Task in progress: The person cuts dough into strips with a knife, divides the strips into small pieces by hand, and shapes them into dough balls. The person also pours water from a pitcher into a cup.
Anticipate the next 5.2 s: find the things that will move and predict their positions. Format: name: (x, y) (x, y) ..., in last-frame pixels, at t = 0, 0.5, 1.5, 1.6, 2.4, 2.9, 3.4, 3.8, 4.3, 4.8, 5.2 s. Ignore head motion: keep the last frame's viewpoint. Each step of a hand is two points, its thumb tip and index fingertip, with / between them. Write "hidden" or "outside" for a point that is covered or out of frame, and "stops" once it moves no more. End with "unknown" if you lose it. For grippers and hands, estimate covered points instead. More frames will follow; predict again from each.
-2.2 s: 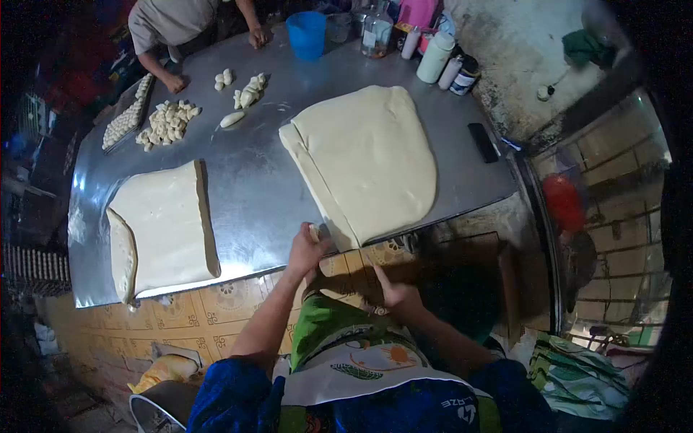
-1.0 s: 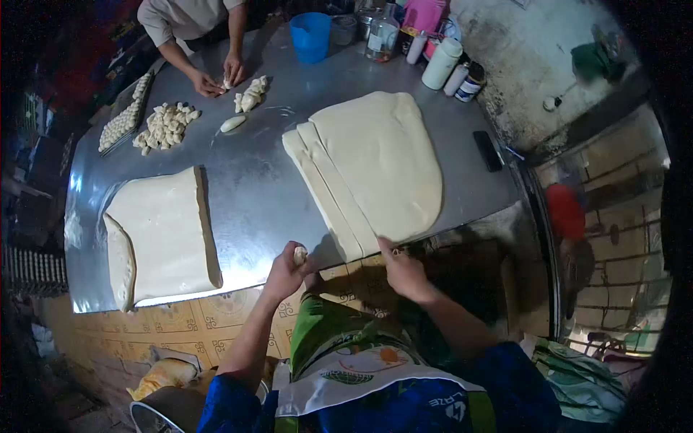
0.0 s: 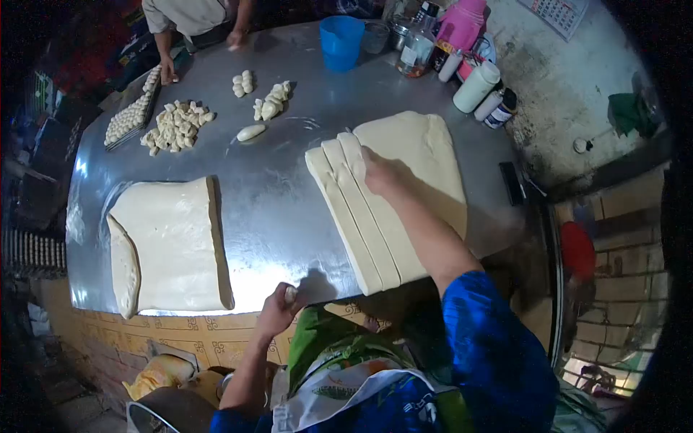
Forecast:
black-handled knife: (404, 261) (414, 292) (430, 197) stops
long dough strip: (339, 222) (339, 222) (339, 222) (342, 218) (362, 254) (211, 293) (209, 298) (208, 302) (205, 296) (226, 287) (216, 292)
small dough scrap: (290, 293) (359, 311) hidden hidden hidden hidden hidden hidden hidden hidden hidden
left hand: (302, 301)/(293, 294) (370, 321)/(363, 310) (292, 269)/(300, 248) (297, 266)/(302, 245) (315, 303)/(313, 279) (267, 332)/(272, 313) outside/(365, 424) (282, 277)/(267, 241) (235, 243)/(216, 218) (288, 259)/(287, 249) (269, 254)/(262, 229)
right hand: (375, 170)/(364, 154) (423, 333)/(426, 309) (308, 158)/(315, 142) (304, 168)/(309, 156) (407, 228)/(428, 221) (279, 267)/(294, 256) (300, 268)/(308, 256) (275, 264)/(281, 245) (232, 245)/(226, 216) (262, 259)/(263, 226) (272, 234)/(272, 211)

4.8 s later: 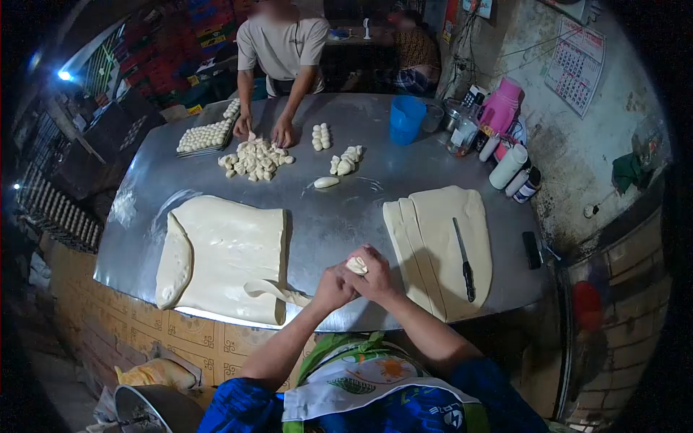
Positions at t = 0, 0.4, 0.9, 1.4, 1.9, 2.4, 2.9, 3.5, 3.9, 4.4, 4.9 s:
long dough strip: (295, 298) (299, 294) (289, 293) (287, 295) (305, 299) (284, 294) (275, 291) (275, 289) (269, 286) stops
bunch of dough pieces: hidden (350, 236) (320, 246) stops
left hand: (355, 283)/(355, 276) (352, 271)/(352, 251) (342, 282)/(345, 267) (339, 260)/(341, 248) (346, 297)/(351, 283) (327, 286)/(331, 275) (328, 295)/(330, 279) (317, 275)/(317, 276) (316, 274)/(314, 265) (319, 276)/(321, 262) (305, 267)/(301, 247)
right hand: (343, 275)/(349, 251) (351, 260)/(354, 243) (338, 274)/(337, 259) (342, 264)/(341, 248) (354, 272)/(354, 255) (327, 273)/(326, 262) (332, 274)/(335, 259) (310, 275)/(307, 256) (316, 274)/(312, 256) stops

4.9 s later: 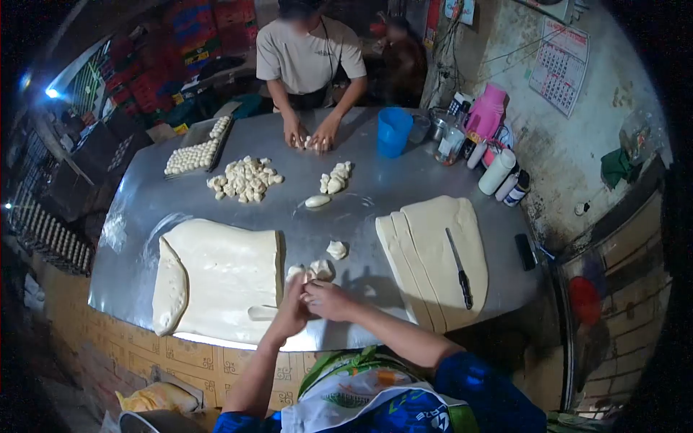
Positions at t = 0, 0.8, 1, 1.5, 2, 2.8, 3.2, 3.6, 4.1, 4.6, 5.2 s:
long dough strip: (269, 314) (328, 296) (334, 305) (322, 293) (315, 283) (365, 304) (341, 287) (329, 273) hidden hidden hidden
long dough strip: (395, 271) (395, 271) (395, 271) (395, 271) (395, 271) (395, 271) (395, 271) (395, 271) (395, 271) (395, 271) (400, 285)
bunch of dough pieces: (318, 265) (318, 265) (318, 265) (318, 265) (318, 265) (318, 265) (318, 265) (318, 265) (320, 264) (321, 199) (328, 176)
left hand: (303, 290)/(298, 270) (332, 309)/(331, 303) (337, 309)/(335, 306) (328, 304)/(329, 306) (319, 284)/(320, 273) (364, 303)/(363, 299) (339, 295)/(334, 280) (331, 286)/(334, 280) (311, 284)/(309, 269) (306, 206)/(299, 179) (364, 295)/(364, 281)
right hand: (309, 296)/(307, 283) (322, 296)/(322, 280) (342, 284)/(347, 272) (322, 289)/(328, 280) (323, 283)/(321, 269) (357, 287)/(358, 274) (347, 298)/(343, 274) (325, 281)/(324, 260) (333, 275)/(336, 245) (326, 198)/(334, 176) (374, 244)/(375, 236)

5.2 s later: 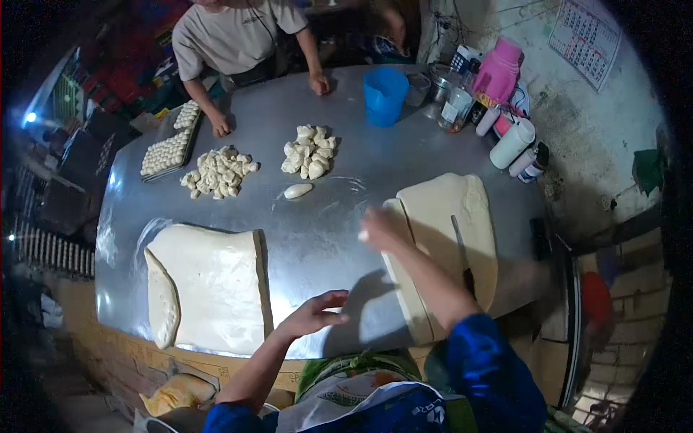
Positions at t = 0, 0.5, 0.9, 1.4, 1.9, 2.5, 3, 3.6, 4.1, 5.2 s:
long dough strip: (398, 279) (477, 315) (433, 368) (287, 337) (263, 352) (281, 329) (290, 325) (287, 325) (268, 329) (268, 324)
bunch of dough pieces: hidden hidden hidden hidden hidden (335, 282) (296, 276) stops
left hand: (348, 321)/(350, 297) (422, 318)/(424, 300) (385, 350)/(388, 346) (333, 374)/(340, 356) (307, 330)/(305, 315) (316, 331)/(318, 318) (336, 335)/(339, 322) (335, 312)/(338, 300) (308, 314)/(308, 301) (300, 325)/(303, 309)
right hand: (366, 238)/(367, 228) (529, 354)/(552, 328) (480, 376)/(509, 355) (312, 366)/(312, 360) (308, 341)/(293, 330) (328, 306)/(325, 291) (337, 311)/(336, 291) (321, 314)/(320, 294) (315, 320)/(309, 309) (299, 319)/(288, 309)

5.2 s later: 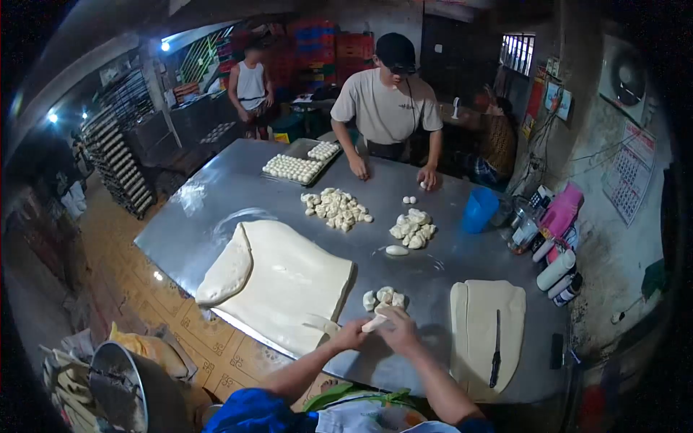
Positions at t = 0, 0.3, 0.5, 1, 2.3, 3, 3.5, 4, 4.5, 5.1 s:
long dough strip: (336, 329) (335, 328) (339, 332) (336, 325) (387, 318) (379, 319) (388, 328) (403, 328) hidden hidden
bunch of dough pieces: (384, 299) (384, 299) (384, 299) (384, 299) (384, 299) (384, 299) (384, 299) (384, 299) (387, 299) (407, 250)
left hand: (366, 339)/(374, 328) (379, 335)/(390, 327) (383, 353)/(398, 346) (371, 331)/(375, 321) (379, 340)/(380, 337) (376, 331)/(382, 318) (394, 345)/(400, 333) (400, 339)/(406, 327) (386, 317)/(389, 306) (389, 253)/(387, 234)
right hand: (381, 325)/(381, 312) (379, 321)/(383, 307) (391, 323)/(396, 314) (370, 322)/(372, 308) (380, 326)/(390, 310) (374, 323)/(379, 308) (399, 322)/(405, 308) (399, 333)/(403, 319) (391, 322)/(405, 298) (404, 257)/(426, 238)

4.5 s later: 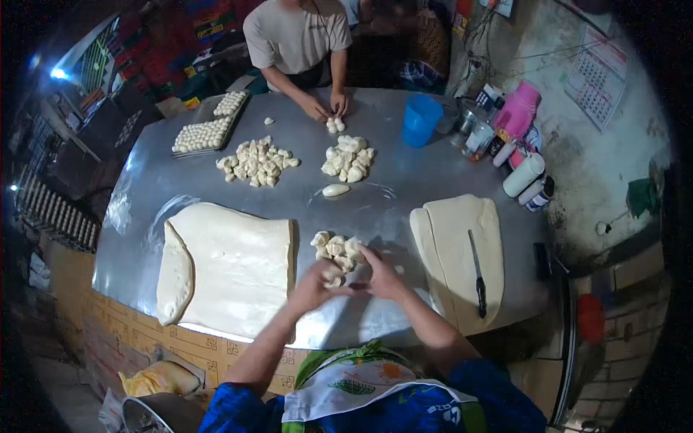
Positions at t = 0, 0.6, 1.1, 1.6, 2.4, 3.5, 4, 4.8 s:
long dough strip: (429, 263) (429, 263) (430, 263) (499, 322) (320, 309) (326, 308) (313, 302) (316, 302)
bunch of dough pieces: (339, 255) (347, 187) stops
small dough piece: hidden hidden hidden hidden hidden (394, 256) (355, 240) (355, 240)
small dough piece: hidden hidden hidden hidden hidden hidden (377, 270) (366, 245)
left hand: (340, 287)/(340, 273) (324, 202)/(316, 180) (370, 307)/(374, 287) (455, 312)/(462, 288) (389, 324)/(391, 313) (389, 307)/(394, 283) (377, 286)/(383, 272) (370, 284)/(373, 270)
right hand: (350, 285)/(358, 250) (344, 200)/(363, 171) (415, 216)/(421, 210) (554, 310)/(570, 300) (368, 309)/(379, 303) (388, 274)/(394, 256) (375, 281)/(377, 260) (368, 288)/(367, 265)

